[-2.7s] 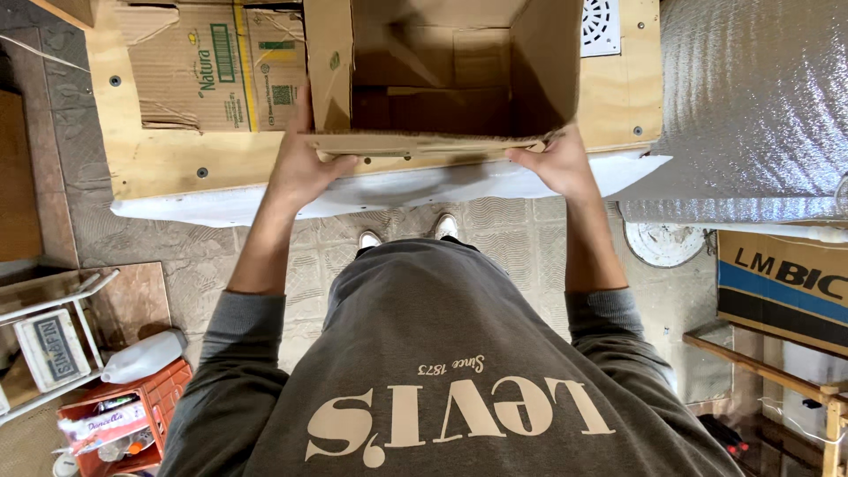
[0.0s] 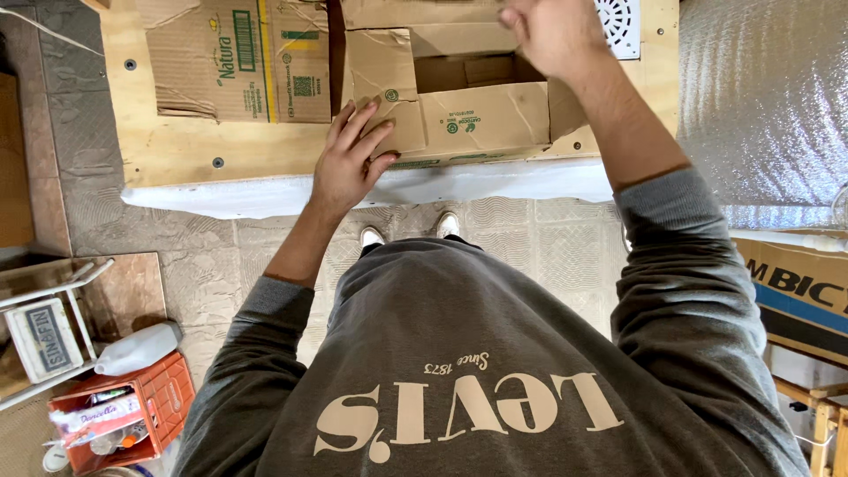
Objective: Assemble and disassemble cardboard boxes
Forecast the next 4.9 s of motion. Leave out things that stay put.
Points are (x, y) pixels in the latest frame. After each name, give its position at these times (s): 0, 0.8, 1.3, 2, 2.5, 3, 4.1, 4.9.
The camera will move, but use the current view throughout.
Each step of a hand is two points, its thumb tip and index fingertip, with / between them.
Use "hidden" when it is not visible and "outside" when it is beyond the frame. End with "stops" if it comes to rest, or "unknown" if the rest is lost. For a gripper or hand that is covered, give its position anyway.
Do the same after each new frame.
brown Natura cardboard box: (448, 90) (444, 108) (447, 132) (453, 117) (452, 101) (449, 109) (449, 122) outside
left hand: (396, 154)/(392, 123) (523, 92)/(552, 64) (549, 84)/(543, 100) (514, 94)/(536, 102) (447, 105)/(454, 65) (368, 106)/(352, 82) (336, 115)/(318, 81) (438, 170)/(447, 155)
right hand: (510, 46)/(508, 22) (459, 175)/(475, 100) (462, 181)/(479, 87) (479, 168)/(479, 114) (454, 140)/(485, 76) (526, 84)/(542, 61) (529, 179)/(546, 122) outside

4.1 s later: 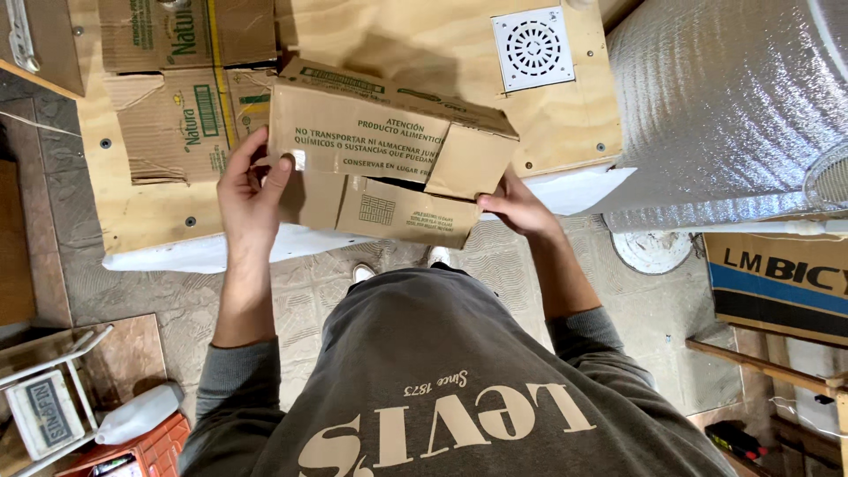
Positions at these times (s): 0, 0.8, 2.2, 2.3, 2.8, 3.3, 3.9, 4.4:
brown Natura cardboard box: (391, 156) outside hidden hidden hidden hidden hidden hidden
brown Natura cardboard box with barcode label: (189, 80) (189, 80) (189, 96) (197, 101) (314, 96) (356, 132) (368, 124) (370, 127)
left hand: (283, 163)/(262, 135) (385, 201)/(393, 186) (312, 151)/(259, 122) (299, 156)/(266, 129) (304, 195)/(301, 166) (304, 238)/(307, 199) (264, 169)/(253, 139) (254, 159)/(251, 111)
right hand: (476, 199)/(487, 145) (755, 22)/outside (410, 183)/(412, 166) (409, 199)/(410, 184) (434, 167)/(439, 148) (471, 179)/(476, 133) (514, 101)/(522, 81) (493, 21)/(510, 12)

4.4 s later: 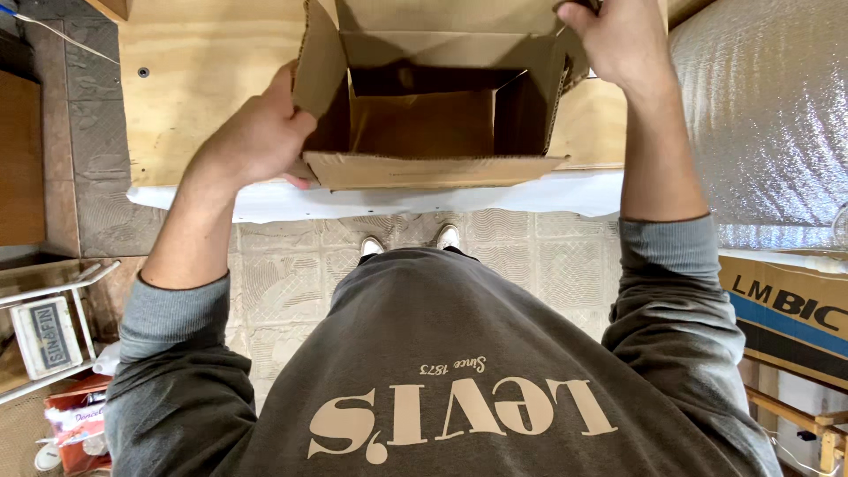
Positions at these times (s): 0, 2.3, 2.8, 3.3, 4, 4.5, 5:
brown Natura cardboard box with barcode label: (437, 93) (461, 91) (455, 90) (459, 94) (463, 108) (479, 98) (475, 110)
left hand: (302, 111)/(304, 61) (370, 150)/(344, 98) (399, 181)/(381, 122) (400, 180)/(379, 123) unknown

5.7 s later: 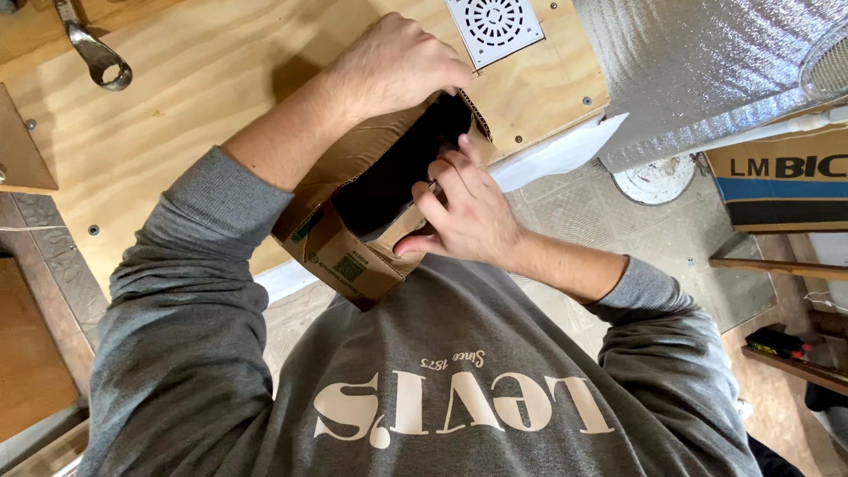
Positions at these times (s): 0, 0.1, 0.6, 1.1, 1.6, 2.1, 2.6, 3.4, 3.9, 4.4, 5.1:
brown Natura cardboard box with barcode label: (382, 186) (380, 187) (381, 190) (371, 179) (371, 175) (368, 185) (356, 135) (343, 112) (360, 125) (350, 138) (350, 141)
left hand: (449, 79)/(434, 86) (446, 79)/(432, 86) (416, 92)/(423, 102) (390, 145)/(405, 120) (337, 215)/(289, 166) (311, 240)/(208, 207) (305, 206)/(257, 180) (315, 159)/(276, 131) (318, 230)/(240, 184) (336, 242)/(244, 197) (323, 220)/(297, 220)
right hand: (395, 255)/(421, 186) (396, 259)/(427, 193) (404, 260)/(440, 200) (389, 199)/(393, 135) (394, 148)/(400, 67) (468, 120)/(459, 71) (448, 118)/(462, 78) (382, 132)/(386, 81) (453, 145)/(462, 81) (461, 138)/(473, 76) (380, 61)/(386, 46)

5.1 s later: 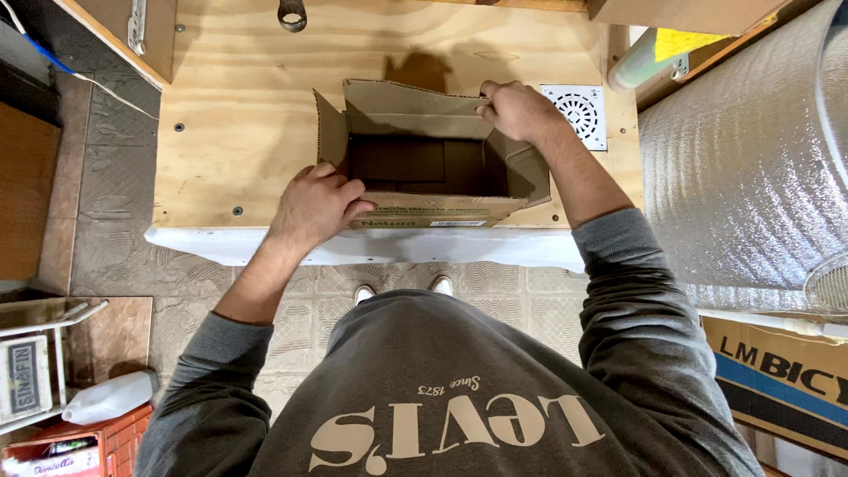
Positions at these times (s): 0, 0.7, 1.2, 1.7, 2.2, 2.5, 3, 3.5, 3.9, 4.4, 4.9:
brown Natura cardboard box with barcode label: (427, 156) (423, 155) (437, 152) (434, 160) (423, 163) (437, 172) (441, 183) (444, 190) (447, 194) (447, 189) (428, 189)
left hand: (376, 206)/(355, 196) (374, 194)/(307, 168) (372, 211)/(369, 184) (387, 219)/(383, 193) (478, 158)/(498, 142) (518, 165)/(509, 167) (522, 165)/(516, 161) (519, 162)/(510, 156) (519, 168)/(510, 161) (490, 164)/(501, 166) (442, 176)/(454, 152)
right hand: (479, 110)/(487, 103) (469, 104)/(483, 79) (472, 103)/(482, 81) (445, 174)/(454, 134) (434, 222)/(443, 170) (429, 228)/(441, 173) (442, 242)/(459, 166) (453, 247)/(466, 180) (469, 220)/(470, 192) (462, 228)/(471, 188) (440, 235)/(447, 172)

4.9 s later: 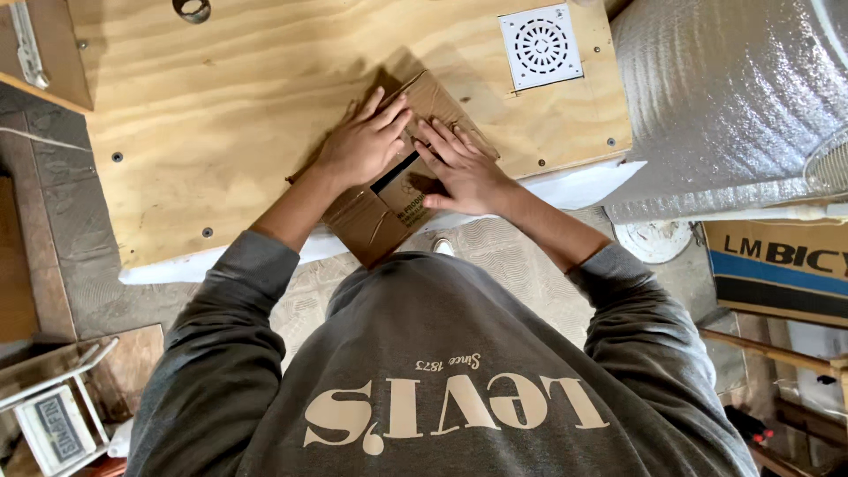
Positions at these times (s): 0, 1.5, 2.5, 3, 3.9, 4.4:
brown Natura cardboard box with barcode label: (395, 166) (402, 167) (398, 133) outside hidden hidden
left hand: (406, 148)/(413, 118) (293, 176)/(280, 158) (301, 148)/(267, 116) (347, 183)/(353, 178) (172, 261)/(252, 178) (408, 313)/(387, 303)
right hand: (417, 212)/(411, 142) (527, 137)/(510, 125) (485, 202)/(468, 177) outside (543, 204)/(457, 151) (489, 305)/(498, 275)

